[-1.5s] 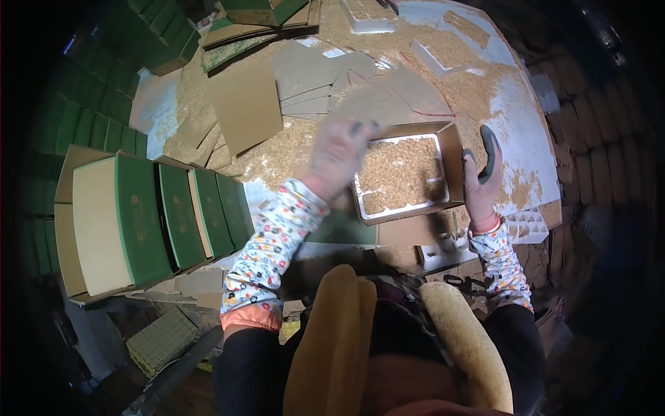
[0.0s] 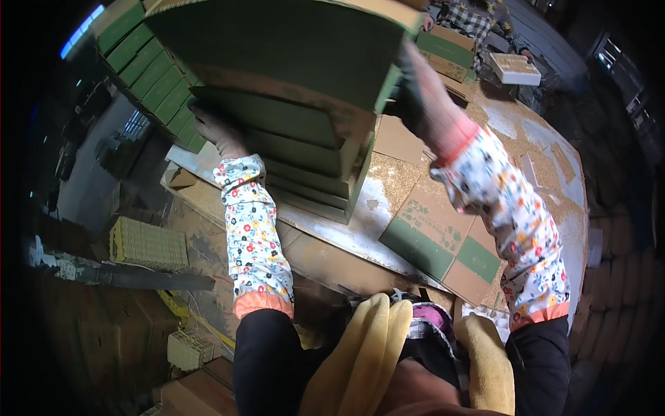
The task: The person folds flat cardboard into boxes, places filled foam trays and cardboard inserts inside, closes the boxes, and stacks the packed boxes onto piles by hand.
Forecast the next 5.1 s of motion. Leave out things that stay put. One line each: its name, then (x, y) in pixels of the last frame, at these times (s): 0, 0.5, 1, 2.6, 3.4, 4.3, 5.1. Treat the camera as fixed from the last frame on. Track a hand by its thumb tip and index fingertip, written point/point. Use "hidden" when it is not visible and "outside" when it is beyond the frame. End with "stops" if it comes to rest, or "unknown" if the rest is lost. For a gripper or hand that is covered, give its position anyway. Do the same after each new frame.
green and brown cardboard box: (291, 62) (320, 45) stops
green and brown cardboard box: (442, 237) (470, 235) (526, 247) (511, 222) (494, 220) (486, 228) (499, 222)
white foam tray filled with husks: (542, 174) (542, 174) (542, 174) (542, 174) (543, 195) (535, 179) (501, 220)
left hand: (196, 103)/(206, 94) (438, 218)/(433, 185) (459, 179)/(452, 168) (456, 201)/(449, 177) (451, 204)/(455, 185) (442, 204)/(447, 184) (479, 176)/(479, 180)
right hand: (386, 35)/(384, 51) (489, 247)/(501, 249) (559, 250)/(550, 243) (505, 229)/(512, 223) (546, 221)/(544, 230) (538, 202)/(537, 201) (529, 249)/(533, 236)

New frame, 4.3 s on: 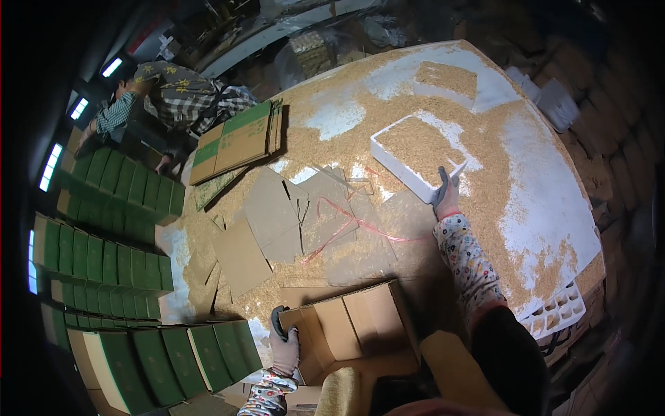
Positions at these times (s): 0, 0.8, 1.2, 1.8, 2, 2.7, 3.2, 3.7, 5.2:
green and brown cardboard box: (109, 369) (109, 369) (109, 369) (109, 369) (109, 369) (109, 369) (109, 369) (129, 341) (102, 317)
green and brown cardboard box: (348, 331) (355, 334) (353, 341) (343, 359) (362, 338) (102, 328) (74, 347) (78, 321) (91, 316)
white foam tray filled with husks: (419, 153) (365, 304) (367, 334) hidden hidden hidden hidden hidden hidden
brown cardboard insert sheet: (241, 257) (241, 257) (243, 250) (363, 339) (372, 323) hidden hidden hidden hidden
stack of packed green boxes: (197, 359) (197, 359) (197, 359) (197, 359) (197, 359) (197, 359) (197, 359) (180, 353) (143, 318)
left hand: (294, 330)/(284, 309) (308, 270)/(323, 262) (246, 265)/(231, 263) (337, 344)/(340, 331) (328, 332)/(314, 322) (108, 390)/(103, 398) (103, 366)/(100, 355) (84, 367)/(75, 347) (129, 330)/(125, 317)
right hand: (446, 172)/(447, 168) (430, 313)/(429, 286) (401, 332)/(409, 309) (390, 315)/(383, 292) (410, 309)/(415, 280) (138, 401)/(131, 351) (78, 331)/(105, 327) (244, 337)/(250, 344) (290, 364)/(292, 362)

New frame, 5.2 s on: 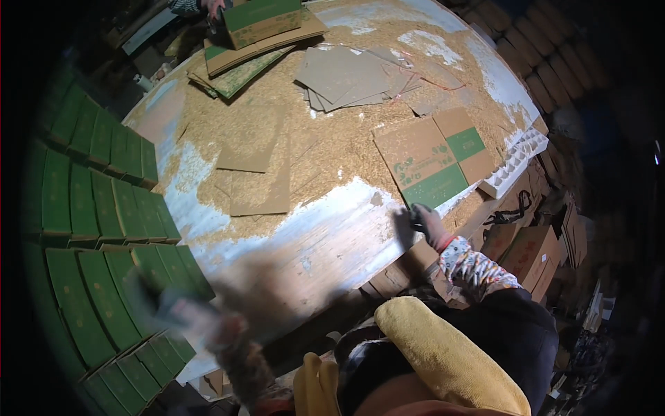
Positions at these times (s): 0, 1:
pile of grey cardboard sheets: (346, 77) (348, 110)
left hand: (166, 291)/(141, 268) (371, 86)/(343, 73)
right hand: (416, 205)/(411, 207) (416, 81)/(406, 78)

